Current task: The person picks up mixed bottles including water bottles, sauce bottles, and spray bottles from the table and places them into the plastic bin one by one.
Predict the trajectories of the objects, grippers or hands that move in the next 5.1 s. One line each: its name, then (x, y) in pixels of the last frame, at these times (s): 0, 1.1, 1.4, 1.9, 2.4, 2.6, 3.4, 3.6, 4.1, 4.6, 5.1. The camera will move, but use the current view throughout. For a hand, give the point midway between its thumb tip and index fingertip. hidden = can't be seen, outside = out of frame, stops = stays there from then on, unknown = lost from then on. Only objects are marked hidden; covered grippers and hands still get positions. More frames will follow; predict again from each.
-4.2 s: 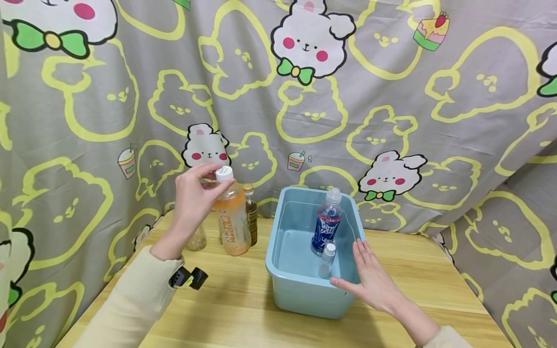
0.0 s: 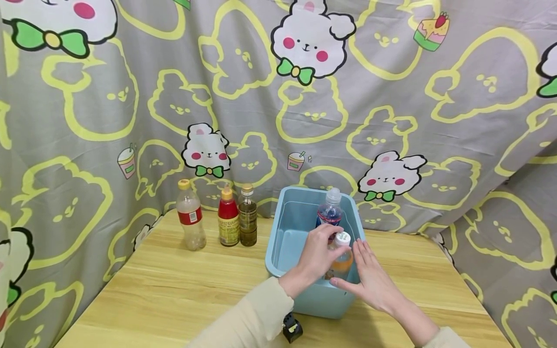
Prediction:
left hand: (349, 241) (351, 248) (350, 247) (330, 243) (300, 235) (289, 232) (254, 216) (250, 210) (246, 197) (247, 191) (246, 189)

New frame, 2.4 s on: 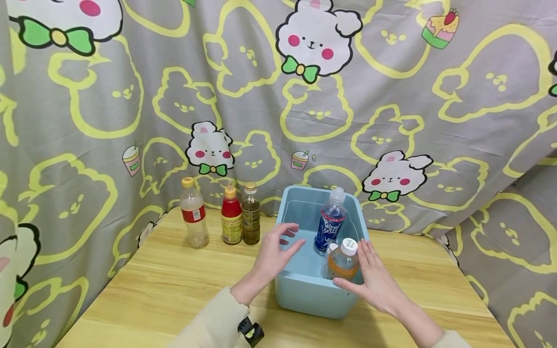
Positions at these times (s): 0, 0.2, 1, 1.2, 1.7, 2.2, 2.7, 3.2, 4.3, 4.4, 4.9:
left hand: (304, 235) (292, 232) (257, 215) (253, 209) (249, 196) (250, 189) (250, 187) (251, 186) (254, 188) (254, 186) (256, 177)

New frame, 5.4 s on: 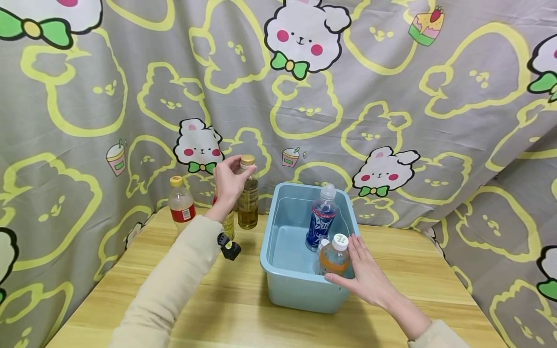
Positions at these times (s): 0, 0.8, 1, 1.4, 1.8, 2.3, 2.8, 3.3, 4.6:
olive-green oil bottle with gold cap: (248, 197) (270, 179) (278, 179) (292, 186) (294, 193) (294, 207) (294, 212) (294, 216) (296, 216)
left hand: (251, 161) (278, 135) (288, 134) (302, 143) (304, 154) (302, 171) (300, 180) (299, 187) (301, 189)

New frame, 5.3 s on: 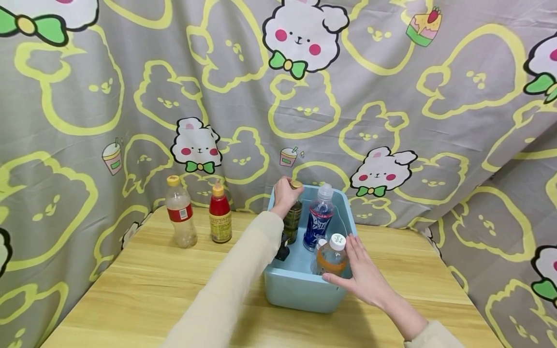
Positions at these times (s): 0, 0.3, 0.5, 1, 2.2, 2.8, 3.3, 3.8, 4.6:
left hand: (298, 183) (299, 177) (298, 174) (288, 172) (237, 199) (220, 198) (215, 194) stops

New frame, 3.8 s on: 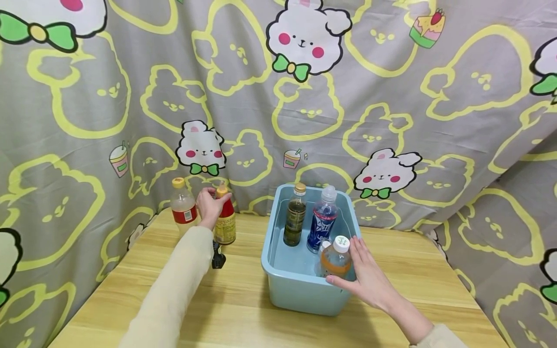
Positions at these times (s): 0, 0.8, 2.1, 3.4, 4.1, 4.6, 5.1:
red sauce bottle with yellow cap and label: (225, 217) (225, 218) (237, 211) (259, 191) (290, 198) (297, 215) (296, 229)
left hand: (221, 194) (222, 195) (235, 184) (260, 157) (290, 165) (299, 186) (300, 202)

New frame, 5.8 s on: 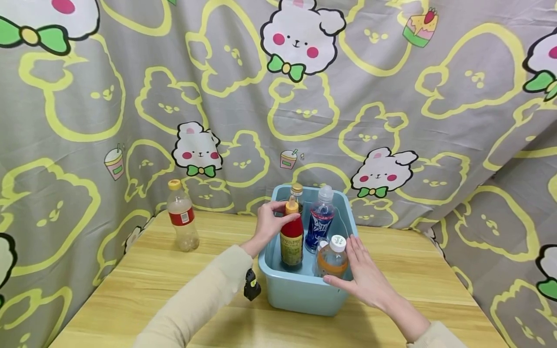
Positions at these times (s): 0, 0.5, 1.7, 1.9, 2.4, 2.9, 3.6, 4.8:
left hand: (295, 209) (297, 211) (296, 216) (296, 216) (295, 217) (294, 214) (288, 209) (230, 213)

